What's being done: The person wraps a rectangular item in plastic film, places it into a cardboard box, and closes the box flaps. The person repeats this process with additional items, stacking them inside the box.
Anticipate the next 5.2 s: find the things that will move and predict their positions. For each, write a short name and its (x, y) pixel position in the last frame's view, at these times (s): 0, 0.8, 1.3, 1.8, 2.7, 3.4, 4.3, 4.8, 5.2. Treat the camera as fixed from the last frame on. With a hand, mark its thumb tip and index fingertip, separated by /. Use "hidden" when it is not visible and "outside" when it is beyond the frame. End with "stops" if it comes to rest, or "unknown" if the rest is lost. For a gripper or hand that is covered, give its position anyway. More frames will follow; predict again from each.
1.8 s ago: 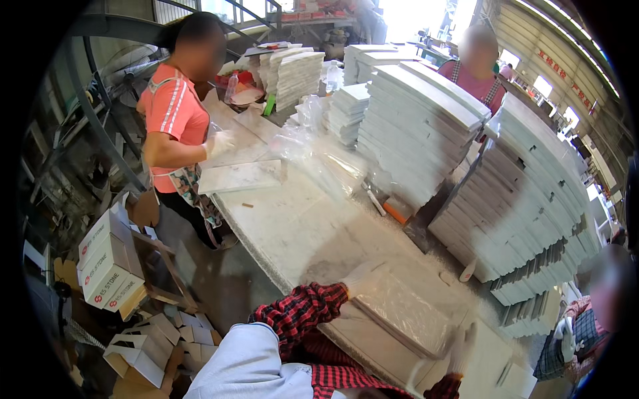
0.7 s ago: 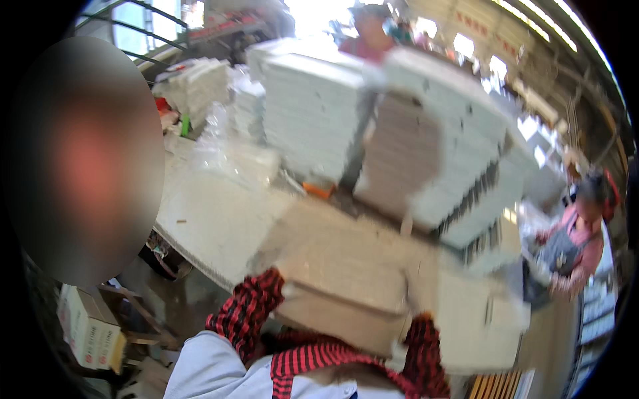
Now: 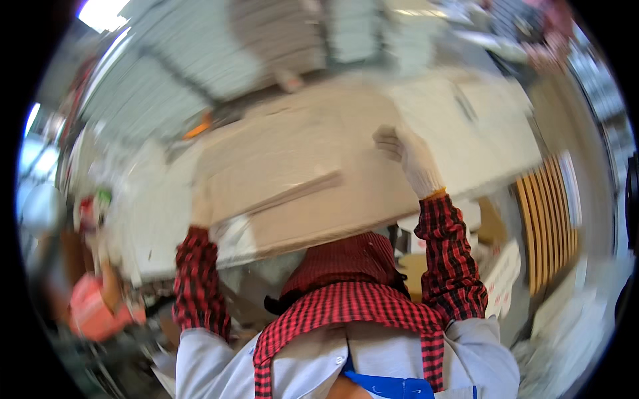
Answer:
plastic-wrapped stack of tiles: (275, 182) (188, 148) (142, 166) (124, 181) (262, 158) (261, 158) (229, 152) (260, 158) (256, 161)
white ES STONE cardboard box: (467, 219) (467, 219) (460, 143) (458, 157) (422, 247) (531, 258) (135, 301) (159, 250) (152, 256)
left hand: (209, 189)/(204, 177) (160, 140)/(166, 132) (127, 179)/(115, 170) (123, 175)/(118, 175) (214, 144)/(213, 146) (203, 132)/(202, 123) (284, 186)/(274, 162) (298, 199)/(285, 170) (301, 198)/(291, 178)
right hand: (390, 127)/(374, 132) (376, 258)/(375, 263) (435, 172)/(450, 173) (434, 193)/(432, 192) (467, 260)/(469, 251) (557, 330)/(573, 310) (178, 291)/(156, 271) (186, 271)/(187, 267) (183, 279)/(174, 269)

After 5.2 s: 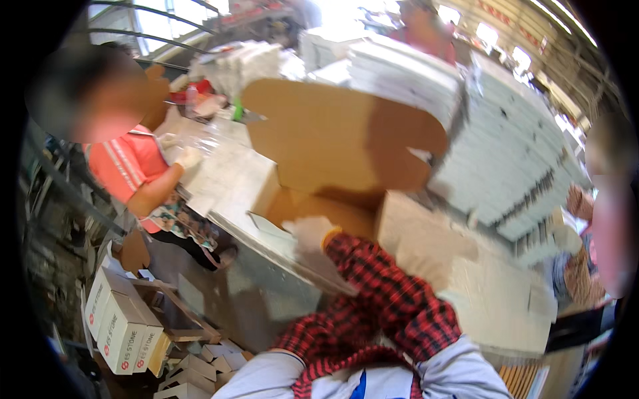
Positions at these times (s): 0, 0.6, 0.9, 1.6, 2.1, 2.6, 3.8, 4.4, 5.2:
plastic-wrapped stack of tiles: (431, 254) (409, 267) (411, 296) (434, 291) (439, 300) (434, 301) (335, 221) (336, 222) (338, 212)
white ES STONE cardboard box: (324, 209) (334, 223) stops
left hand: (431, 297)/(435, 283) (395, 230)/(391, 227) (381, 288)/(370, 285) (398, 288)/(392, 262) (410, 301)/(396, 268) (400, 315)/(393, 276) (294, 244)/(289, 190) (298, 227)/(294, 187) (304, 218)/(314, 181)
right hand: (296, 247)/(294, 233) (468, 256)/(464, 261) (460, 263)/(458, 264) (495, 290)/(486, 280) (502, 301)/(495, 283) (476, 325)/(476, 291) (400, 253)/(391, 215) (398, 236)/(385, 202) (383, 215)/(376, 185)

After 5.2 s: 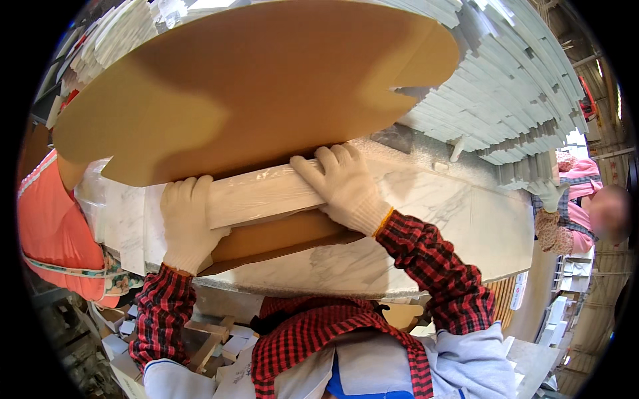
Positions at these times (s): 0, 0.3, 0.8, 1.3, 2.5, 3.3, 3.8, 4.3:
plastic-wrapped stack of tiles: (265, 195) (289, 183) (322, 171) (393, 282) stops
white ES STONE cardboard box: (275, 229) (275, 229) (275, 229) (275, 229) (275, 229) (307, 274) (301, 303) (417, 305)
clear plastic film sheet: hidden hidden hidden hidden hidden (188, 147) (167, 121) hidden
left hand: (220, 230)/(210, 181) (231, 217)/(229, 173) (244, 199)/(242, 185) (308, 187)/(294, 158) (157, 314)/(148, 294) (167, 175)/(146, 136) (149, 73)/(150, 74) unknown
right hand: (324, 192)/(299, 157) (330, 188)/(314, 157) (332, 180)/(338, 157) (465, 255)/(463, 244) (512, 228)/(559, 182) (459, 342)/(461, 342) (467, 337)/(465, 327) (522, 156)/(561, 114)

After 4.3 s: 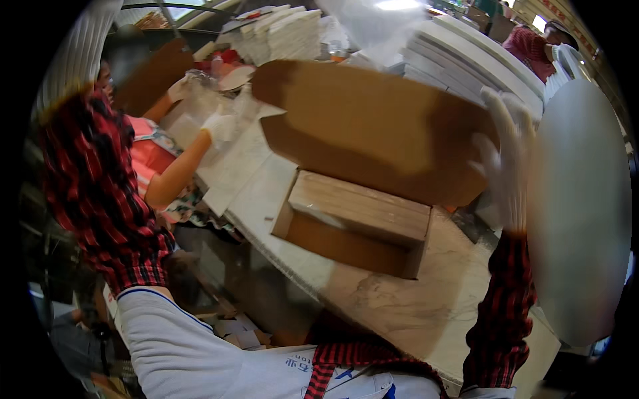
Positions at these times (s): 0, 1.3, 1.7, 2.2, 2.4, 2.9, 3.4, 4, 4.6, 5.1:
clear plastic film sheet: (369, 30) (475, 314) (455, 315) (449, 321) (457, 320) (480, 317) (483, 321) (486, 306) (489, 303) (502, 292)
left hand: (183, 51)/(191, 35) (434, 296)/(444, 289) (397, 321)/(400, 319) (396, 338)/(399, 334) (355, 330)/(354, 322) (454, 293)/(455, 274) (457, 280)/(458, 271) (448, 257)/(454, 245) (423, 332)/(434, 323) (473, 295)/(483, 279)
right hand: (485, 145)/(492, 113) (503, 303)/(503, 290) (480, 286)/(479, 285) (467, 319)/(469, 315) (458, 321)/(460, 321) (476, 324)/(487, 315) (491, 316)/(494, 304) (449, 314)/(466, 296) (443, 314)/(467, 290) (448, 307)/(465, 286)

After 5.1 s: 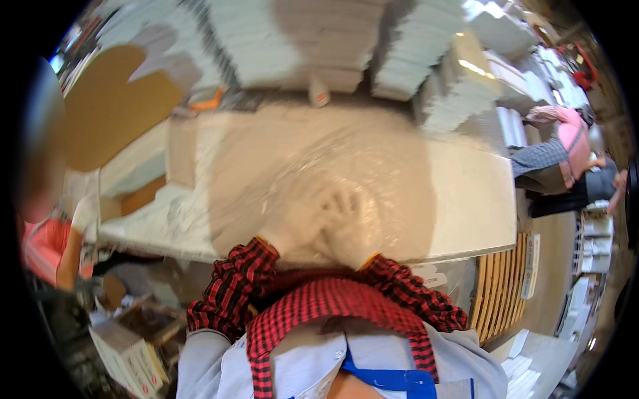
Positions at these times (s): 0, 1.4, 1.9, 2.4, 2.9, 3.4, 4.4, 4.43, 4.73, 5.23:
clear plastic film sheet: (334, 190) (326, 199) (319, 200) (319, 200) (319, 200) (319, 200) (324, 214) (325, 213) (327, 219) (331, 209)
white marble tile: hidden (513, 136) (433, 219) (328, 235) (327, 231) (329, 219) (325, 213) stops
left hand: (321, 207)/(325, 183) (320, 190)/(324, 166) (295, 171)/(300, 155) (296, 185)/(298, 161) (296, 180)/(287, 146) (301, 174)/(296, 146) (285, 226)/(287, 220) (286, 231)/(287, 226) (329, 201)/(339, 184) (349, 230)/(362, 215)
right hand: (309, 233)/(314, 201) (508, 146)/(505, 140) (424, 276)/(429, 224) (355, 258)/(331, 226) (343, 242)/(323, 214) (347, 235)/(329, 207) (362, 219)/(359, 214) (361, 223)/(359, 219) (357, 231)/(353, 225) (438, 67)/(448, 50)

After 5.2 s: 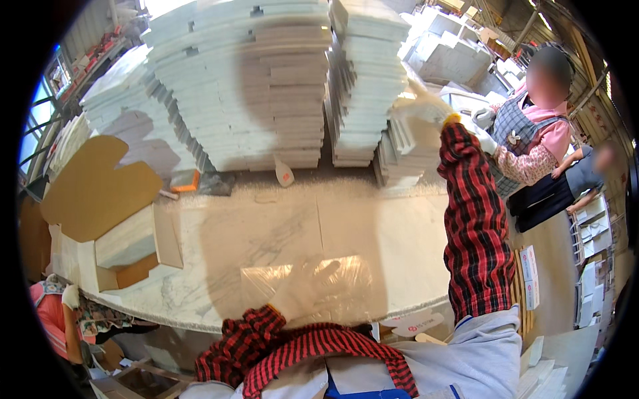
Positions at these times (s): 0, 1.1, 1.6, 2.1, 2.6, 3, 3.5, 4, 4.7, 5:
clear plastic film sheet: (310, 284) (310, 312) (310, 312) (310, 312) (310, 312) (310, 312) (310, 312) (310, 312) (299, 291) (289, 248)
white marble tile: (414, 105) (482, 194) (357, 307) (274, 303) (294, 317) (290, 307) (294, 292) (298, 286) stops
left hand: (333, 303)/(343, 286) (330, 315)/(348, 299) (329, 321)/(344, 304) (298, 347)/(305, 334) (257, 317)/(261, 282) (257, 315)/(258, 274) (247, 298)/(240, 279) (238, 333)/(234, 324) (227, 276)/(242, 277) (234, 254)/(224, 236)
right hand: (397, 112)/(404, 90) (493, 211)/(496, 176) (400, 345)/(393, 268) (334, 313)/(294, 276) (347, 313)/(312, 277) (346, 301)/(314, 271) (363, 273)/(366, 255) (394, 316)/(392, 311) (376, 246)/(347, 245) (339, 213)/(333, 205)

